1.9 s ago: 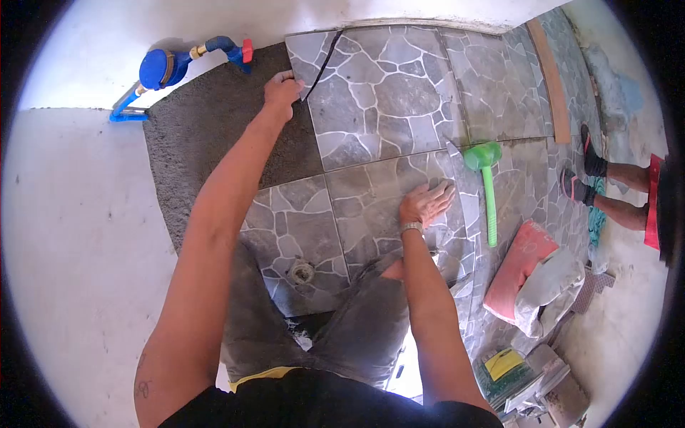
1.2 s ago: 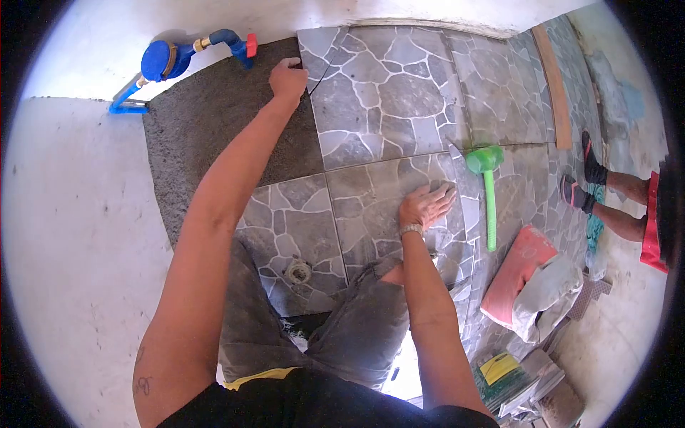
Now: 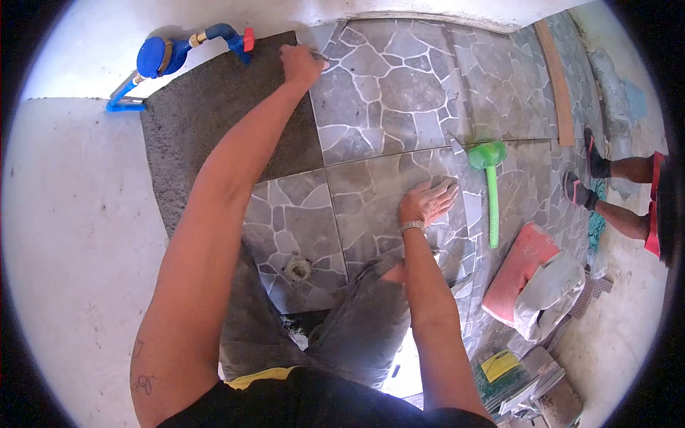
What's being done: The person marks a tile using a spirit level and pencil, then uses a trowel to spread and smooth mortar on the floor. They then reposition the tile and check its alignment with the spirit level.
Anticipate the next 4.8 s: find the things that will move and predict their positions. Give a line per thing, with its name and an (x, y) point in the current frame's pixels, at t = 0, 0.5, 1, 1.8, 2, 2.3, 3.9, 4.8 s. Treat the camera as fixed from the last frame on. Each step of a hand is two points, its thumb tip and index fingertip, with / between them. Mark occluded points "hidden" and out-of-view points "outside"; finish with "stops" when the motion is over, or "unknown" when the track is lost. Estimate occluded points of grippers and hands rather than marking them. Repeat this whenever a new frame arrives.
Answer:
silver spirit level: hidden hidden hidden hidden (431, 308) (417, 293) (297, 229) (311, 180)
left hand: (325, 67)/(312, 48) (326, 69)/(316, 51) (336, 102)/(323, 77) (235, 312)/(229, 298) (220, 318)/(211, 297) (226, 309)/(212, 285) (300, 241)/(306, 235) (318, 147)/(290, 137)
right hand: (428, 183)/(451, 180) (429, 182)/(452, 179) (428, 181)/(452, 179) (414, 201)/(425, 192) (450, 293)/(450, 288) (391, 342)/(414, 337) (389, 411)/(392, 398) (418, 342)/(417, 332)

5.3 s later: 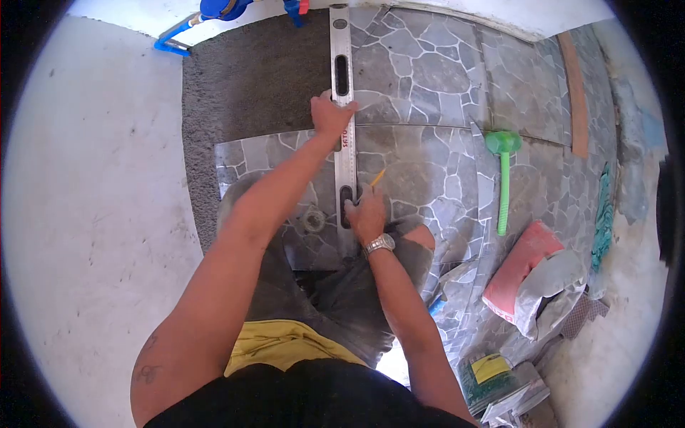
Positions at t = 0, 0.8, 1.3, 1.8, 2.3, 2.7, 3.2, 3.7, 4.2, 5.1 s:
left hand: (354, 105)/(334, 94) (353, 106)/(334, 93) (351, 103)/(334, 92) (353, 101)/(334, 90) (353, 101)/(334, 89) (356, 111)/(342, 79) (358, 123)/(341, 83) (356, 120)/(338, 84) (355, 127)/(346, 83) (344, 137)/(348, 85)

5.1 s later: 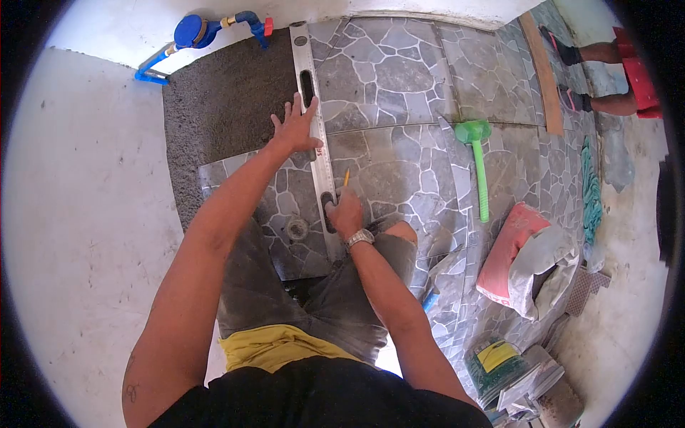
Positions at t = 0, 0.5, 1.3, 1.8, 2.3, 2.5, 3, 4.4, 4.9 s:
silver spirit level: (319, 150) (318, 143) (314, 134) (315, 135) (315, 137) (317, 137) hidden (383, 135) (395, 132)
yellow pencil: (347, 181) (346, 101) hidden hidden (326, 58) (331, 54) hidden (398, 145) (404, 143)
right hand: (331, 202)/(339, 193) (346, 109)/(349, 107) (311, 39)/(316, 42) (314, 47)/(317, 46) (328, 71)/(330, 67) (335, 66)/(335, 60) (314, 41)/(317, 41) (365, 162)/(385, 155) (376, 151)/(392, 150)

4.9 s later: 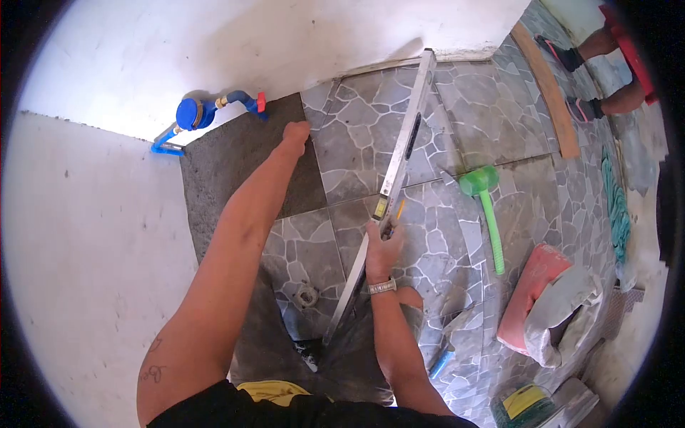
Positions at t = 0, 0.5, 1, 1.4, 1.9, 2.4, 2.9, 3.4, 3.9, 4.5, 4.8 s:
small gray tile offcut: (315, 100) (315, 100) (315, 100) (318, 98) (320, 98) outside hidden hidden hidden hidden hidden
silver spirit level: (383, 205) (381, 205) (390, 202) (391, 200) (391, 199) (473, 221) (440, 283) (433, 256) (426, 284) stops
yellow pencil: (400, 211) (397, 210) (406, 210) (406, 210) (407, 208) (439, 252) (465, 293) (451, 285) (459, 335) (198, 330) (181, 311)
blue-handled trowel: (451, 345) (451, 345) (451, 345) (451, 345) (451, 345) (451, 345) (451, 345) (451, 345) (451, 345) (451, 345) (434, 366)
left hand: (307, 128)/(308, 131) (314, 116)/(312, 119) (312, 123)/(306, 123) (312, 119)/(309, 120) (305, 108)/(302, 107) outside unknown
right hand: (371, 223)/(390, 218) (371, 222)/(387, 218) (378, 217)/(393, 216) (378, 215)/(392, 215) (377, 214)/(393, 213) (482, 224)/(468, 226) (431, 313)/(453, 300) (426, 299)/(438, 291) (449, 347)/(452, 342) (455, 326)/(474, 325) (440, 352)/(442, 350)

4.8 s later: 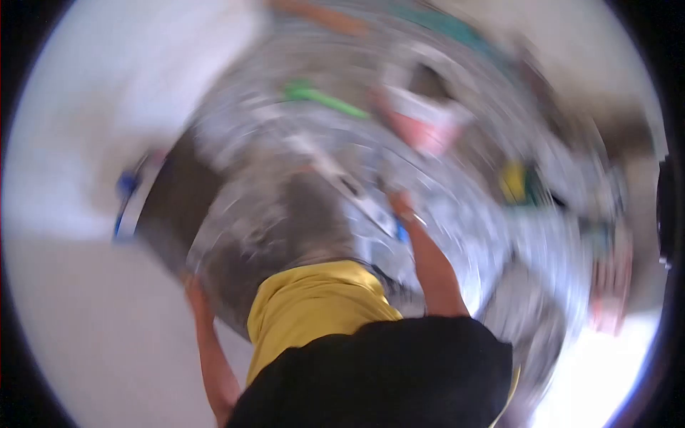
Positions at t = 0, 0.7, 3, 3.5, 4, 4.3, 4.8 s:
yellow pencil: (172, 281) (146, 282) hidden hidden (228, 282) (220, 262) (223, 249)
blue-handled trowel: (395, 209) (448, 360) hidden (534, 362) (538, 351) (547, 302) (294, 119)
left hand: (200, 277)/(202, 276) (148, 274)/(148, 266) unknown
right hand: (385, 195)/(389, 196) (435, 353)/(432, 357) unknown

